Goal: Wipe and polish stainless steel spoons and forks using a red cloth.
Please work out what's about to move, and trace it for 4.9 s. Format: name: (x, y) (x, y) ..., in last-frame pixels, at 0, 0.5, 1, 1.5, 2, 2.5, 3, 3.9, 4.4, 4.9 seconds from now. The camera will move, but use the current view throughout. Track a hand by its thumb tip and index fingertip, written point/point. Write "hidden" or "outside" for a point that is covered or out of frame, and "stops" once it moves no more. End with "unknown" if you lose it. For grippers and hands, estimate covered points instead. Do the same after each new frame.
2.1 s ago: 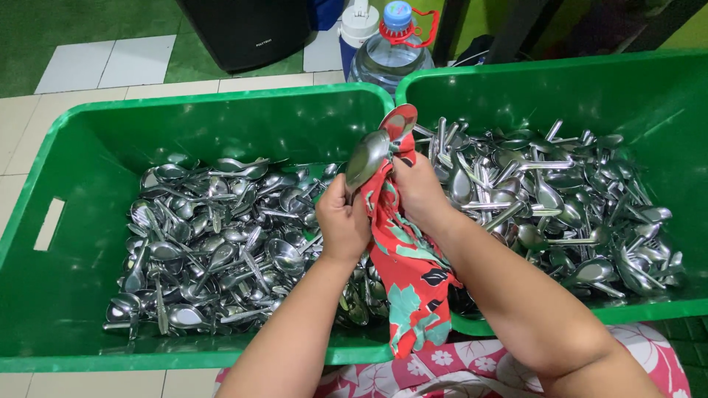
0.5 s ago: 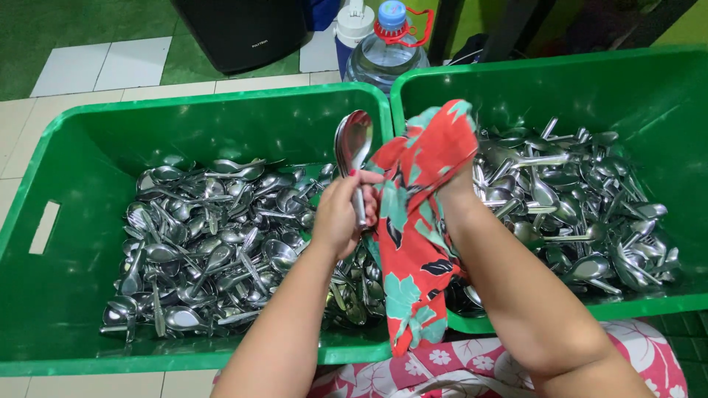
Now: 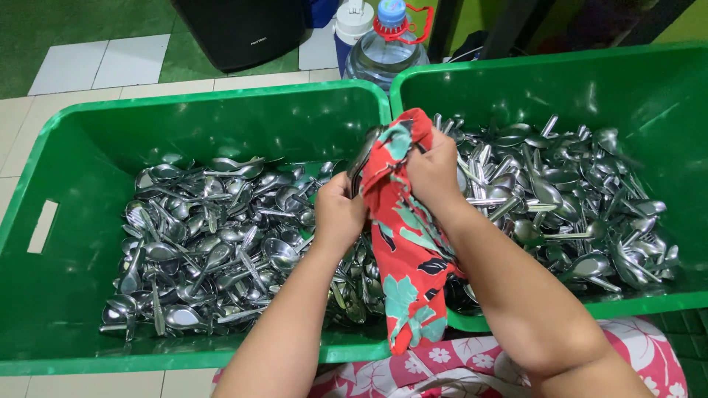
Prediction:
bunch of steel spoons: (361, 164) (350, 161) (365, 158) (352, 156) (359, 158) (351, 161) (346, 153) (358, 174) (363, 158) (363, 158)
steel spoon: hidden (398, 128) (399, 125) (400, 123) (402, 121) (411, 106) (448, 96) hidden hidden hidden
left hand: (372, 184)/(365, 198) (359, 173)/(360, 189) (373, 178)/(367, 198) (360, 179)/(349, 204) (369, 178)/(372, 185) (371, 174)/(360, 191) (345, 177)/(362, 183) (377, 181)/(374, 202) (366, 183)/(371, 196) (366, 181)/(369, 196)
right hand: (398, 138)/(392, 130) (389, 151)/(392, 137) (405, 128)/(412, 119) (402, 146)/(396, 144) (384, 145)/(380, 145) (379, 158)/(380, 147) (408, 142)/(403, 133) (395, 139)/(393, 138) (411, 133)/(404, 126) (390, 143)/(400, 124)

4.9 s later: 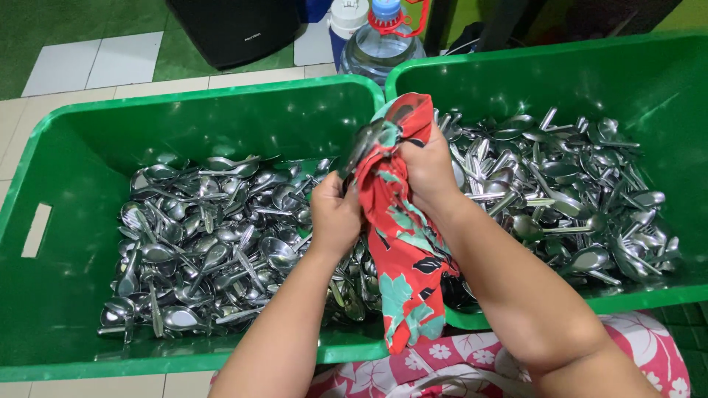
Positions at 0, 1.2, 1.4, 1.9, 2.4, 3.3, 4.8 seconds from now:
red floral cloth: (405, 230) (399, 245) (399, 239) (397, 236) (407, 228) (402, 234) (409, 228)
bunch of steel spoons: (358, 155) (344, 161) (345, 161) (341, 154) (346, 156) (354, 159) (377, 169)
steel spoon: (398, 115) (381, 115) (407, 105) (399, 98) hidden hidden hidden
steel spoon: hidden hidden hidden hidden hidden (384, 123) (406, 123)
left hand: (362, 178)/(365, 193) (351, 177)/(358, 187) (357, 173)/(363, 181) (347, 171)/(353, 179) (367, 176)/(375, 191) (355, 177)/(370, 189) (374, 184)/(381, 202)
right hand: (386, 140)/(396, 119) (359, 159)/(362, 156) (376, 143)/(379, 142) (369, 156)/(367, 142) (399, 118)/(387, 116) (374, 161)/(376, 139) (387, 143)/(400, 114)

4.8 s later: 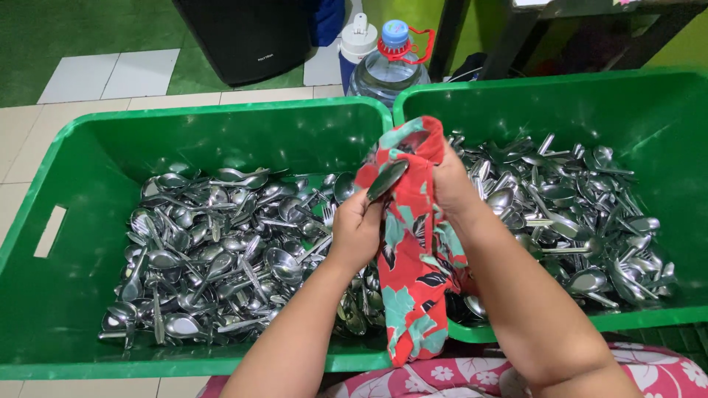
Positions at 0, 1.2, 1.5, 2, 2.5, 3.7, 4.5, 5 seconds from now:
red floral cloth: (413, 241) (410, 246) (409, 250) (405, 254) (409, 244) (406, 250) (411, 245) (402, 257)
bunch of steel spoons: (383, 184) (373, 178) (359, 173) (352, 169) (351, 166) (359, 175) (366, 174) (351, 178)
steel spoon: (412, 142) (436, 125) (424, 127) (425, 124) hidden hidden hidden hidden
left hand: (380, 198)/(386, 216) (382, 190)/(380, 202) (383, 189)/(369, 203) (361, 182)/(363, 188) (362, 186)/(379, 193) (372, 190)/(379, 190) (369, 200)/(375, 200) (355, 202)/(355, 183)
right hand: (394, 160)/(406, 133) (413, 142)/(404, 146) (398, 151)/(395, 148) (386, 168)/(385, 166) (407, 148)/(394, 132) (381, 181)/(389, 142) (422, 149)/(414, 148) (372, 169)/(377, 178)

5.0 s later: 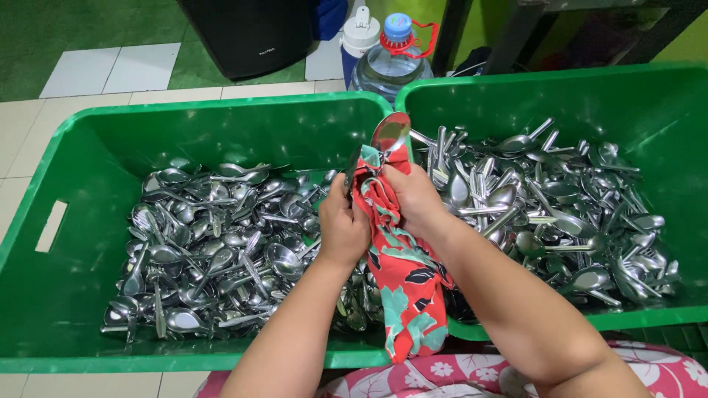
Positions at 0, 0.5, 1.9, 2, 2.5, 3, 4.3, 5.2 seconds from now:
red floral cloth: (403, 254) (405, 248) (413, 247) (416, 241) (409, 246) (410, 242) (406, 251) (403, 253)
bunch of steel spoons: (352, 175) (337, 174) (367, 184) (378, 182) (389, 145) (381, 190) (392, 130) (381, 101)
steel spoon: (388, 138) (419, 125) hidden hidden hidden hidden hidden hidden
left hand: (355, 199)/(356, 179) (369, 183)/(363, 193) (376, 196)/(381, 214) (378, 194)/(380, 211) (367, 186)/(373, 205) (377, 200)/(376, 214) (369, 188)/(360, 194) (359, 181)/(371, 173)
right hand: (373, 166)/(377, 175) (392, 148)/(392, 151) (390, 149)/(391, 149) (409, 136)/(408, 144) (376, 178)/(380, 147) (403, 142)/(408, 142) (376, 178)/(376, 167) (375, 163)/(373, 155)

